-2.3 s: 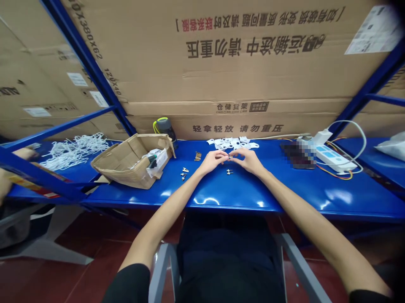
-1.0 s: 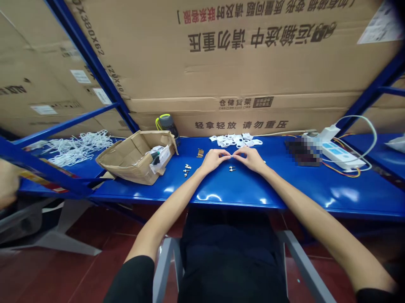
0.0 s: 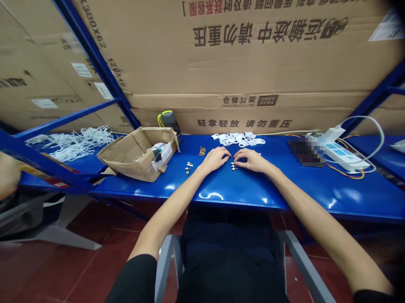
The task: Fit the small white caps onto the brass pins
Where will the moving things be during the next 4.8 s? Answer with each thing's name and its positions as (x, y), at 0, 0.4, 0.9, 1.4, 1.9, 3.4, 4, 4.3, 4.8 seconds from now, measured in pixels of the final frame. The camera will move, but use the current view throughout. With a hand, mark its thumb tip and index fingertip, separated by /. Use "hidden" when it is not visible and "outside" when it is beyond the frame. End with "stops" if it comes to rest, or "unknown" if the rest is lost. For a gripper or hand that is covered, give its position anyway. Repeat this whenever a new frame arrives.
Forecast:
brass pin: hidden hidden hidden hidden hidden hidden (207, 153) (208, 152) (231, 154)
left hand: (228, 157)/(231, 158) (228, 157)/(231, 156) (228, 157)/(232, 152) (229, 157)/(232, 153) (229, 156)/(231, 152) (227, 157)/(220, 150) (204, 150)/(202, 151) (205, 152)/(204, 153) (229, 154)/(229, 155)
right hand: (235, 163)/(234, 165) (235, 159)/(232, 161) (236, 159)/(231, 153) (236, 159)/(232, 153) (236, 159)/(232, 153) (239, 158)/(233, 153) (238, 158)/(233, 153) (239, 158)/(233, 154) (256, 146)/(251, 145)

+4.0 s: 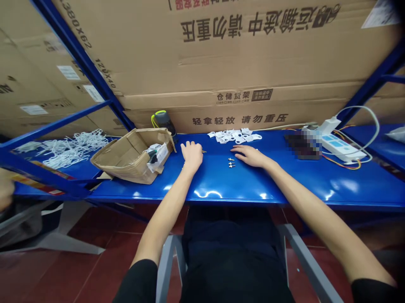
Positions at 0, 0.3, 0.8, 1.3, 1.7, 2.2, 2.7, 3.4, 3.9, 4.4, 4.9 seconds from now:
brass pin: (204, 151) (205, 151) (228, 152) (227, 151) (228, 149) stops
small white cap: hidden hidden hidden hidden (252, 153) (235, 149) stops
left hand: (200, 150)/(199, 150) (202, 151)/(201, 152) (226, 152)/(226, 152) (225, 150)/(227, 147) (227, 150)/(227, 149) (229, 148)/(231, 148) (229, 146)/(229, 145) (232, 149)/(231, 149) stops
right hand: (235, 155)/(230, 151) (236, 155)/(230, 151) (252, 142)/(247, 141) (256, 151)/(253, 152) (255, 152)/(255, 154) (236, 150)/(234, 148) (234, 148)/(233, 146) (233, 149)/(232, 149) (233, 149)/(232, 147) (234, 148)/(234, 150) (234, 148)/(234, 150)

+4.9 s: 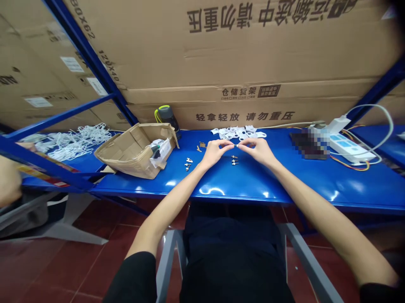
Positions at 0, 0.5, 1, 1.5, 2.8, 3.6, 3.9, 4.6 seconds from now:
brass pin: (234, 146) (235, 147) (234, 148) (234, 152) (234, 156) stops
small white cap: (237, 146) (237, 147) (236, 148) (234, 152) (233, 156) stops
left hand: (234, 146)/(234, 146) (234, 146)/(234, 147) (235, 148)/(235, 149) (232, 152)/(233, 152) (233, 156)/(232, 157) (230, 151)/(231, 152) (228, 149)/(230, 149) (229, 152)/(231, 147)
right hand: (238, 145)/(238, 147) (238, 147)/(237, 148) (237, 148)/(237, 149) (238, 151)/(237, 152) (237, 155)/(235, 157) (236, 156)/(233, 157) (239, 151)/(233, 151) (238, 155)/(233, 147)

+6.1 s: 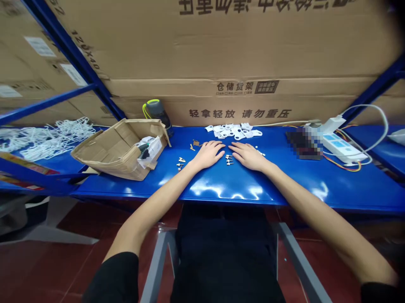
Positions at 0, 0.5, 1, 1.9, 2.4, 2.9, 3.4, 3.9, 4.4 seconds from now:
brass pin: hidden hidden hidden hidden hidden hidden (197, 151) (231, 154) (233, 153)
left hand: (224, 151)/(226, 146) (224, 151)/(226, 146) (223, 152)/(225, 147) (205, 140)/(210, 132) (178, 148)/(181, 142) (188, 146)/(187, 148) (196, 149)/(196, 150) (231, 151)/(231, 151) (232, 151)/(231, 152)
right hand: (233, 154)/(228, 146) (234, 153)/(228, 147) (233, 152)/(228, 147) (220, 170)/(216, 152) (176, 179)/(178, 160) (226, 140)/(221, 129) (254, 137)/(249, 128) (264, 134)/(258, 126) (261, 137)/(256, 136)

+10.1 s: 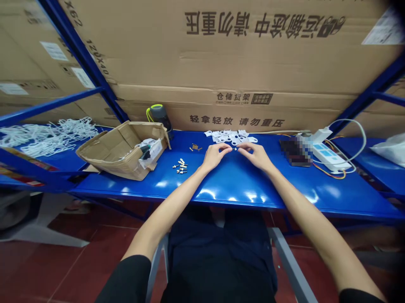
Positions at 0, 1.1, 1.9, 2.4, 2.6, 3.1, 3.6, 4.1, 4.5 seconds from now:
brass pin: (234, 149) (236, 151) (231, 160) (227, 164) (227, 163) (229, 165) (229, 165) (229, 165) (230, 169)
small white cap: (235, 149) (237, 151) (229, 160) (226, 164) (226, 163) (228, 165) (228, 165) (228, 165) (229, 169)
left hand: (232, 149)/(233, 150) (233, 151)/(233, 152) (223, 154)/(226, 154) (225, 154)/(228, 155) (224, 154)/(228, 155) (223, 155)/(221, 151) (226, 156)/(229, 152) stops
right hand: (239, 149)/(236, 148) (237, 150)/(237, 152) (231, 160)/(231, 162) (228, 164)/(228, 164) (229, 163)/(228, 164) (233, 154)/(232, 157) (235, 153)/(233, 155) (246, 148)/(244, 151) (233, 169)/(232, 168)

